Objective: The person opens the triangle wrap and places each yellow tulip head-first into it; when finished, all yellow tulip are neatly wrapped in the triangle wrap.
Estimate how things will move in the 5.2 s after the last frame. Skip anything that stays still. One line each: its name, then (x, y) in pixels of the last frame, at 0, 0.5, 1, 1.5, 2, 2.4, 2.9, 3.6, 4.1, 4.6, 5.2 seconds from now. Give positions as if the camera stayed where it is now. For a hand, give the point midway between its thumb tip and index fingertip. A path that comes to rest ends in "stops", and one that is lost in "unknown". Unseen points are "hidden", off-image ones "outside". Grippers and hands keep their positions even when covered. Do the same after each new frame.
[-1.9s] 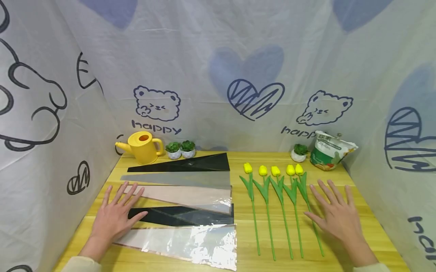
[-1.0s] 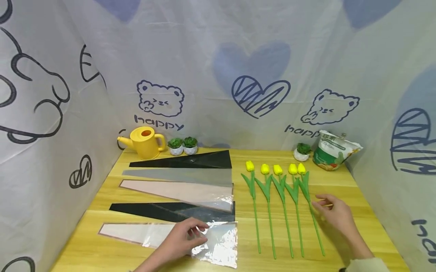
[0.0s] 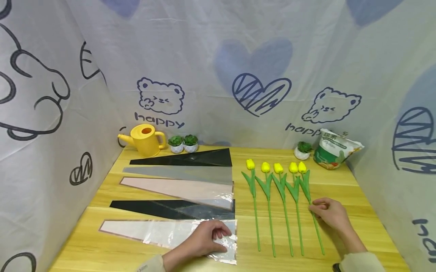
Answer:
left hand: (227, 238) (227, 236) (228, 233) (228, 235) (228, 233) (227, 233) (226, 230) (226, 226) stops

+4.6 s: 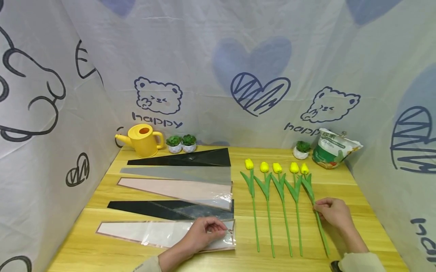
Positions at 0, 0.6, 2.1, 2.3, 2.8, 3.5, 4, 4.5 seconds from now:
yellow tulip: (314, 204) (316, 200) (304, 197) (304, 198) (296, 203) (277, 209) (265, 214) (253, 219)
right hand: (309, 202) (311, 199) (298, 192) (297, 193) (289, 199) (272, 205) (260, 211) (249, 215)

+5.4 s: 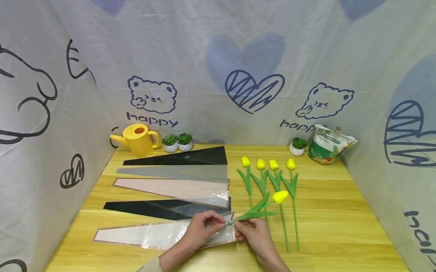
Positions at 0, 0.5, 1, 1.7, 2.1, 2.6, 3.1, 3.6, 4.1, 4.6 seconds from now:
right hand: (231, 218) (232, 219) (237, 216) (265, 191) (262, 196) (260, 201) (260, 206) (262, 204) (262, 204) (255, 206)

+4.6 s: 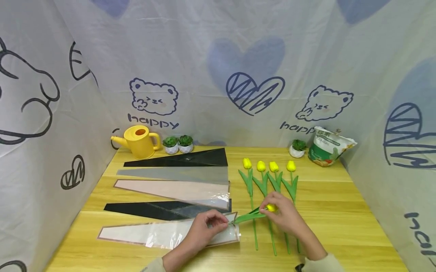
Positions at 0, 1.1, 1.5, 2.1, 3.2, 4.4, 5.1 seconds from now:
yellow tulip: (232, 222) (221, 224) (219, 225) (220, 223) (211, 224) (207, 225) (202, 225)
right hand: (256, 207) (244, 213) (243, 214) (247, 212) (238, 215) (242, 217) (237, 216)

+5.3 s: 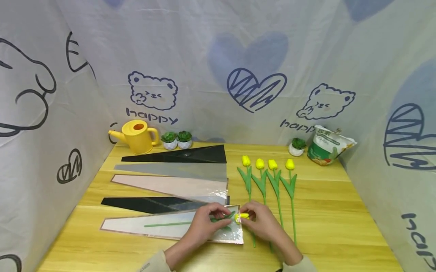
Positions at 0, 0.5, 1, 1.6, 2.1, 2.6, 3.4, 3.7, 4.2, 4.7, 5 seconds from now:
yellow tulip: (200, 221) (200, 221) (199, 221) (199, 221) (195, 222) (188, 223) (184, 223) (183, 224) (181, 224) stops
left hand: (229, 214) (219, 215) (220, 216) (220, 214) (222, 213) (223, 212) (223, 212) (223, 214) (222, 217) stops

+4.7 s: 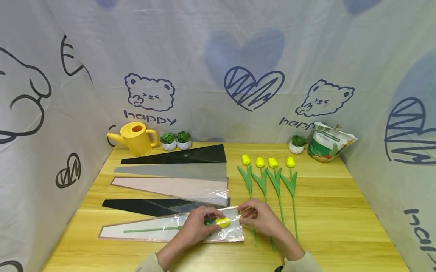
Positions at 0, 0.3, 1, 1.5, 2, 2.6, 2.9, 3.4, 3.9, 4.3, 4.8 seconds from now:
left hand: (222, 218) (222, 218) (220, 211) (211, 204) (212, 204) (214, 201) (219, 201) (223, 202) (221, 199) stops
right hand: (235, 211) (235, 213) (271, 191) (292, 196) (290, 198) stops

